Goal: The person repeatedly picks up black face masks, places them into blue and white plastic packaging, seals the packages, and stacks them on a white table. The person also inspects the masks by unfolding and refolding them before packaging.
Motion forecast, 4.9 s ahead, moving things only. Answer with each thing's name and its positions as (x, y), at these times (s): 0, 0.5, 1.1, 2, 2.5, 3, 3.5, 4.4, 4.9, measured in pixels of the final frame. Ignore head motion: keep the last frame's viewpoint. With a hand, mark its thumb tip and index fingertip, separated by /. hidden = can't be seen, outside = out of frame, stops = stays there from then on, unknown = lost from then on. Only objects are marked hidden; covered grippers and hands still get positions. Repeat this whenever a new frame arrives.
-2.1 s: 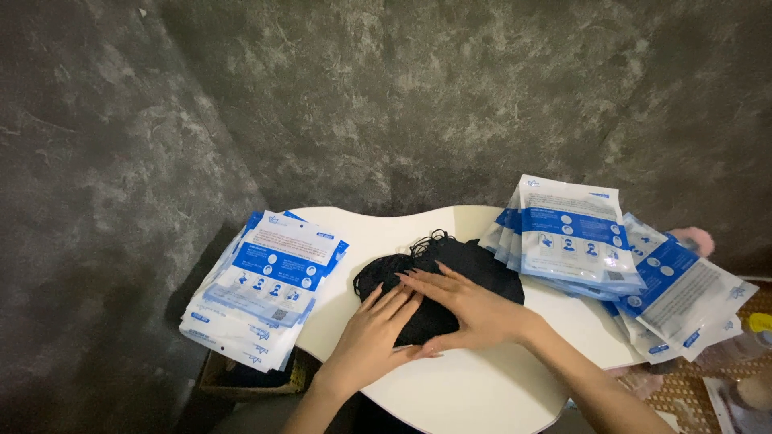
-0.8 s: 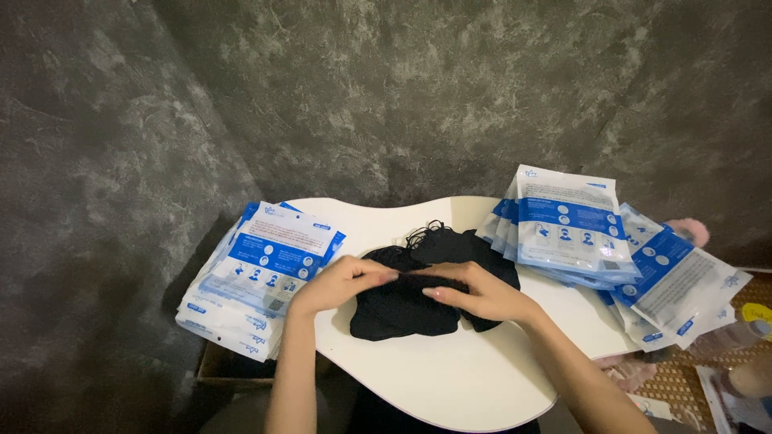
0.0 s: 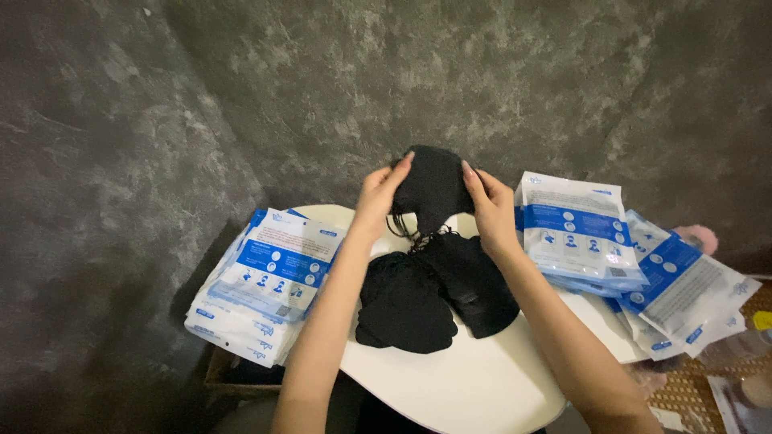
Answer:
left hand: (419, 149)/(408, 168) (391, 156)/(393, 170) (398, 164)/(403, 188) (397, 163)/(399, 198) (412, 167)/(410, 199) (412, 171)/(412, 202) (412, 173)/(408, 177) (411, 165)/(410, 171) (399, 166)/(399, 160)
right hand: (469, 173)/(458, 174) (450, 184)/(459, 172) (451, 188)/(459, 179) (458, 184)/(467, 171) (463, 181)/(474, 159) (448, 190)/(458, 185) (466, 190)/(488, 165) (441, 238)/(437, 239) (452, 168)/(462, 169)

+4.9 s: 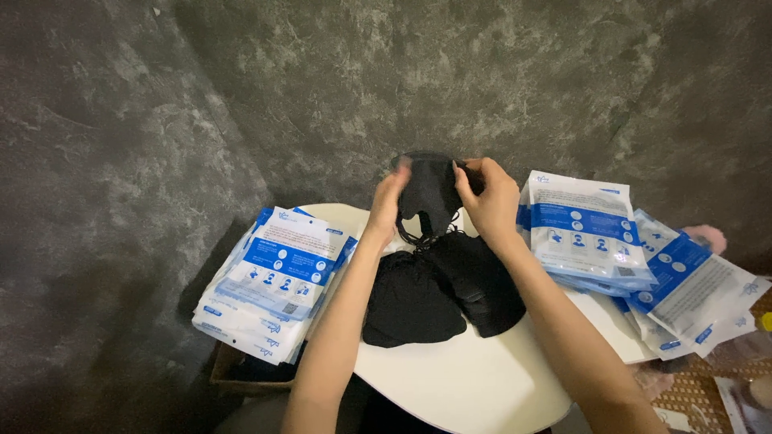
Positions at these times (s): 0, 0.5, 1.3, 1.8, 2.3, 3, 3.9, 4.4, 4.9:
bunch of black face masks: (429, 188) (436, 183) (437, 207) (428, 178) (417, 178) (428, 197) (410, 177) (416, 182) (414, 182)
loose pile of black face masks: (410, 303) (410, 303) (410, 303) (410, 303) (410, 303) (410, 303) (406, 274) (407, 260) (401, 261)
stack of black face masks: (480, 283) (480, 283) (480, 283) (480, 283) (480, 283) (480, 283) (482, 260) (475, 268) (475, 268)
left hand: (404, 168)/(404, 161) (437, 181)/(428, 145) (460, 206)/(446, 150) (425, 156)/(414, 176) (403, 161)/(397, 174) (417, 165)/(413, 178) (399, 160)/(387, 171) (401, 168)/(400, 173) (394, 164)/(395, 172)
right hand: (457, 170)/(467, 171) (450, 177)/(437, 178) (434, 188)/(425, 176) (458, 172)/(470, 166) (437, 350)/(412, 297) (459, 199)/(464, 206) (403, 317)/(387, 280) (426, 290)/(409, 244) (432, 237)/(431, 236)

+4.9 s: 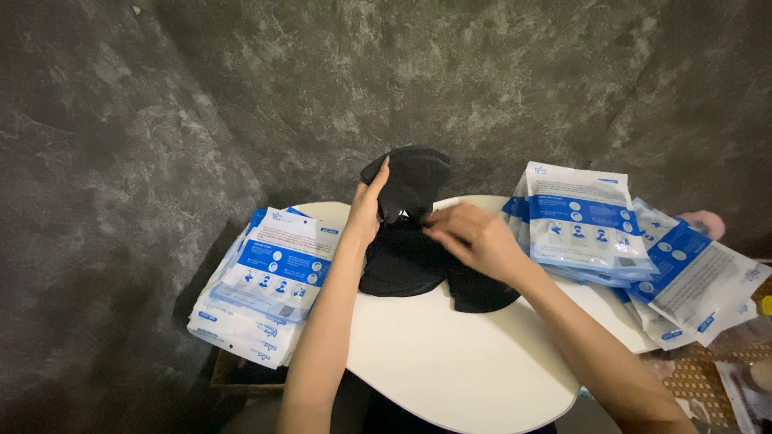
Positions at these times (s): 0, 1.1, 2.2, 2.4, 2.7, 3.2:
bunch of black face masks: (410, 180) (410, 173) (416, 186) (413, 191) (393, 166) (397, 170)
left hand: (389, 161)/(390, 170) (398, 166)/(392, 166) (386, 170)/(395, 163) (407, 169)/(394, 176) (373, 158)/(370, 162) (379, 161)/(375, 161)
right hand: (429, 236)/(429, 236) (449, 202)/(457, 182) (441, 158)/(453, 160) (440, 164)/(457, 162) (401, 264)/(404, 249) (401, 292)/(391, 265)

